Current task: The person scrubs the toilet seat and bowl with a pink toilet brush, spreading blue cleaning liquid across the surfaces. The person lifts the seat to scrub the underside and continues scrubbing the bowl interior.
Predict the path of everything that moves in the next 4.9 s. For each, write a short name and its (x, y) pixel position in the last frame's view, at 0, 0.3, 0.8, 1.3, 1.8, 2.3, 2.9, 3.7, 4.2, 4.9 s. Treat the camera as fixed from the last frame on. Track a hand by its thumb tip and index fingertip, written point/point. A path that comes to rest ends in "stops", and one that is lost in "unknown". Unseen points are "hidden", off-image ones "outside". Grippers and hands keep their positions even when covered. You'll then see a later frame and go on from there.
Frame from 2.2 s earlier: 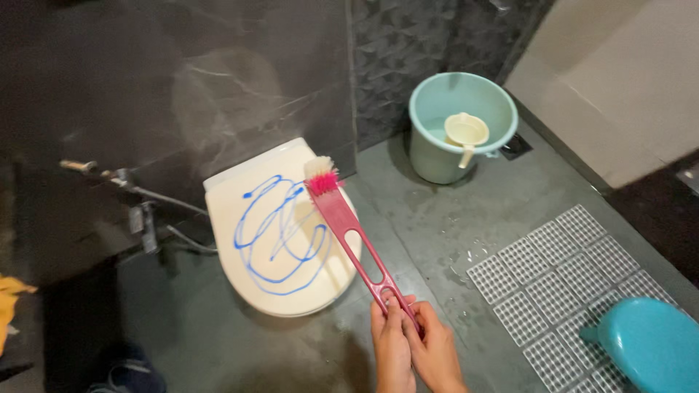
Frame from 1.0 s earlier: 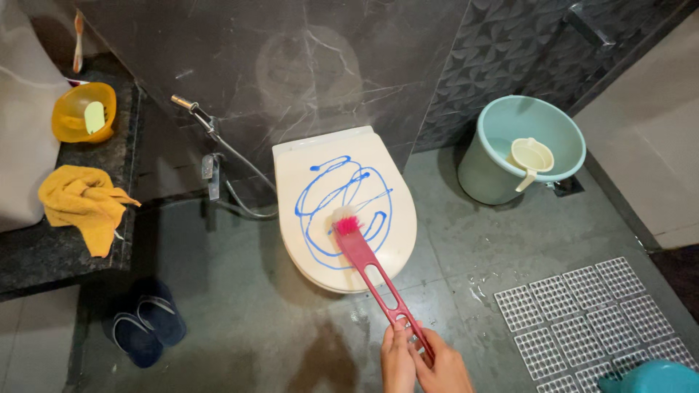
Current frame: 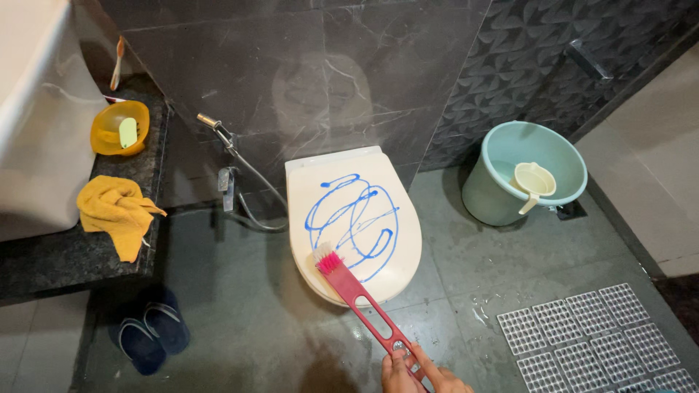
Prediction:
pink toilet brush: (394, 341) (387, 334) (373, 269) (398, 344) (352, 274) (366, 255) (389, 325) (377, 293) (386, 327) (376, 268)
left hand: (394, 352)/(402, 347) (390, 346)/(397, 342) (377, 313)/(396, 310) (371, 345)/(389, 343) (360, 289)/(346, 278) (365, 266)/(366, 252) (393, 345)/(383, 326) (387, 318)/(375, 304) (407, 353)/(395, 339) (380, 287)/(374, 275)
right hand: (424, 379)/(417, 344) (409, 375)/(405, 334) (379, 300)/(391, 273) (416, 381)/(416, 343) (372, 311)/(371, 274) (372, 276)/(377, 251) (402, 378)/(409, 331) (397, 333)/(395, 293) (415, 362)/(408, 323) (391, 294)/(390, 263)

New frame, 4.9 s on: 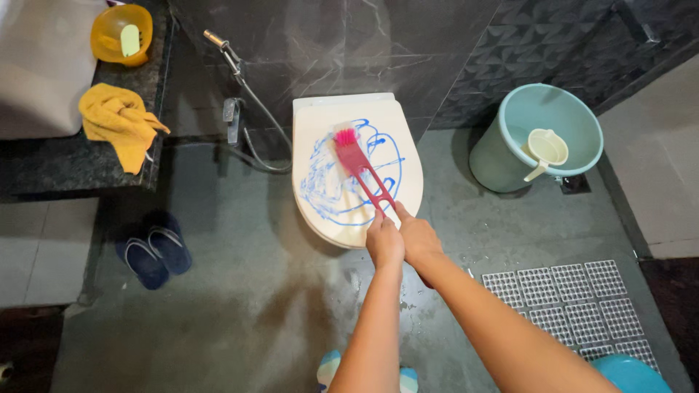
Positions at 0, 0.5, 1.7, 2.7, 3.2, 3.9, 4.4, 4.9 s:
pink toilet brush: (382, 201) (378, 179) (402, 187) (423, 223) (418, 257) (407, 234) (404, 260) (392, 225)
left hand: (383, 220)/(379, 209) (380, 196)/(375, 187) (404, 204)/(403, 196) (425, 241)/(415, 234) (419, 275)/(407, 264) (404, 243)/(405, 246) (392, 270)/(398, 277) (380, 229)/(385, 234)
right hand: (393, 227)/(397, 199) (387, 203)/(392, 178) (408, 209)/(415, 183) (428, 245)/(437, 225) (423, 285)/(433, 260) (402, 261)/(408, 269) (413, 288)/(415, 264) (393, 243)/(403, 222)

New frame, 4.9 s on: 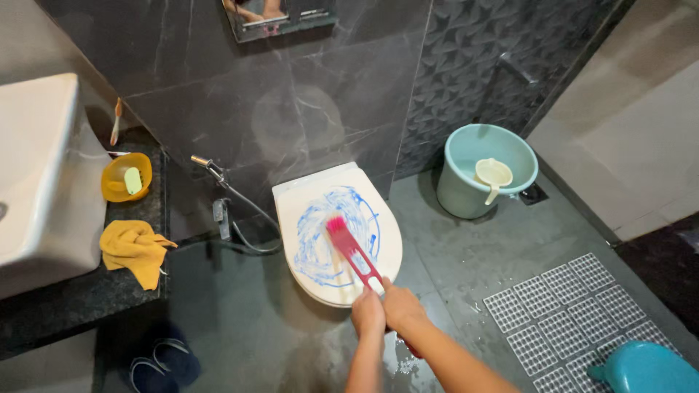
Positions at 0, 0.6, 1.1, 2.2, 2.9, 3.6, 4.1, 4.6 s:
pink toilet brush: (376, 282) (358, 263) (362, 258) (366, 236) (365, 236) (366, 262) (351, 290) (363, 247)
left hand: (367, 288)/(373, 291) (353, 263)/(353, 263) (350, 244)/(337, 229) (352, 227)/(342, 215) (352, 227)/(343, 218) (355, 256)/(347, 241) (344, 290)/(330, 277) (351, 237)/(340, 225)
right hand: (380, 298)/(383, 276) (367, 262)/(366, 269) (360, 241)/(362, 229) (359, 230)/(359, 210) (357, 227)/(359, 209) (365, 258)/(365, 237) (347, 292)/(347, 265) (358, 238)/(359, 220)

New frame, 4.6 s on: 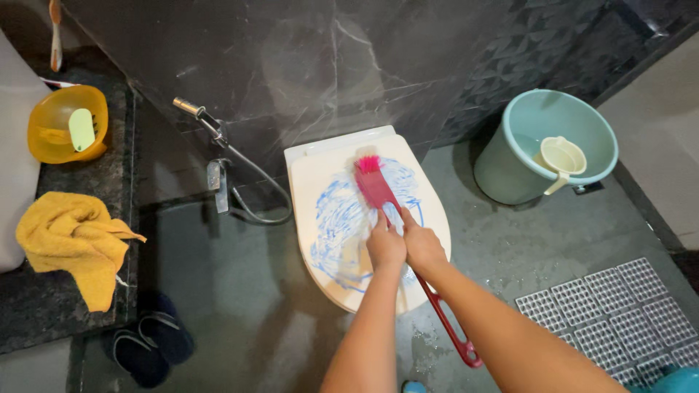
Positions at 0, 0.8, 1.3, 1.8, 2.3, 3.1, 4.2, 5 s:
pink toilet brush: (406, 242) (385, 205) (418, 209) (412, 209) (384, 198) (372, 191) (403, 194) (418, 181)
left hand: (393, 228)/(379, 210) (373, 197)/(358, 186) (407, 199)/(394, 187) (399, 205)/(387, 195) (373, 190)/(364, 182) (360, 200)/(362, 199) (373, 220)/(367, 199) (394, 205)/(386, 175)
right hand: (404, 232)/(405, 207) (382, 199)/(381, 173) (417, 193)/(416, 174) (410, 194)/(408, 174) (383, 184)/(384, 167) (376, 186)/(366, 166) (384, 191)/(396, 193) (398, 171)/(410, 176)

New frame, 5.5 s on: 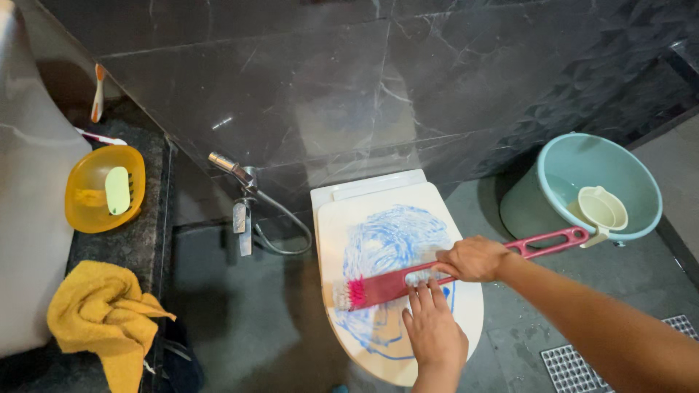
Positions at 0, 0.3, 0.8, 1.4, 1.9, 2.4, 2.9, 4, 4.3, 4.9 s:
pink toilet brush: (453, 267) (447, 241) (455, 248) (449, 248) (440, 230) (445, 269) (449, 256) (467, 309) (478, 295) (478, 300)
left hand: (446, 319)/(429, 281) (438, 287)/(417, 247) (436, 285)/(425, 253) (437, 289)/(419, 257) (426, 263)/(409, 224) (434, 307)/(423, 273) (443, 300)/(426, 259) (494, 353)/(448, 321) (501, 341)/(463, 306) (489, 339)/(463, 311)
right hand: (436, 268)/(445, 262) (428, 238)/(437, 233) (435, 243)/(445, 240) (428, 246)/(438, 242) (421, 219)/(434, 222) (424, 266)/(436, 260) (429, 251)/(440, 245) (448, 313)/(454, 301) (463, 296)/(469, 285) (463, 301)/(470, 293)

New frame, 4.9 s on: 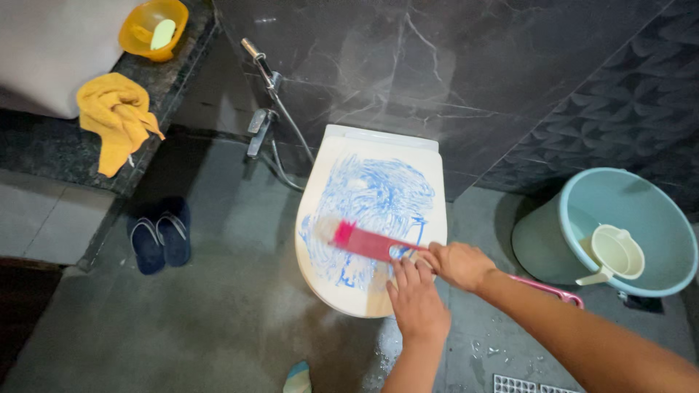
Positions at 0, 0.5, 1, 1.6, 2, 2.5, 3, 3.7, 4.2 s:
pink toilet brush: (437, 259) (458, 268) (396, 245) (437, 286) (409, 253) (403, 212) (441, 190) (476, 202) (492, 242)
left hand: (433, 295)/(418, 261) (464, 318)/(440, 272) (399, 277)/(373, 243) (459, 334)/(420, 294) (426, 292)/(391, 257) (411, 247)/(380, 206) (453, 228)/(426, 180) (482, 237)/(470, 196) (494, 270)/(486, 236)
right hand: (423, 255)/(434, 256) (446, 265)/(455, 260) (380, 239)/(392, 238) (420, 287)/(432, 280) (394, 254)/(405, 249) (386, 204)/(398, 208) (432, 180)/(439, 190) (471, 198)/(478, 209) (485, 240)/(492, 250)

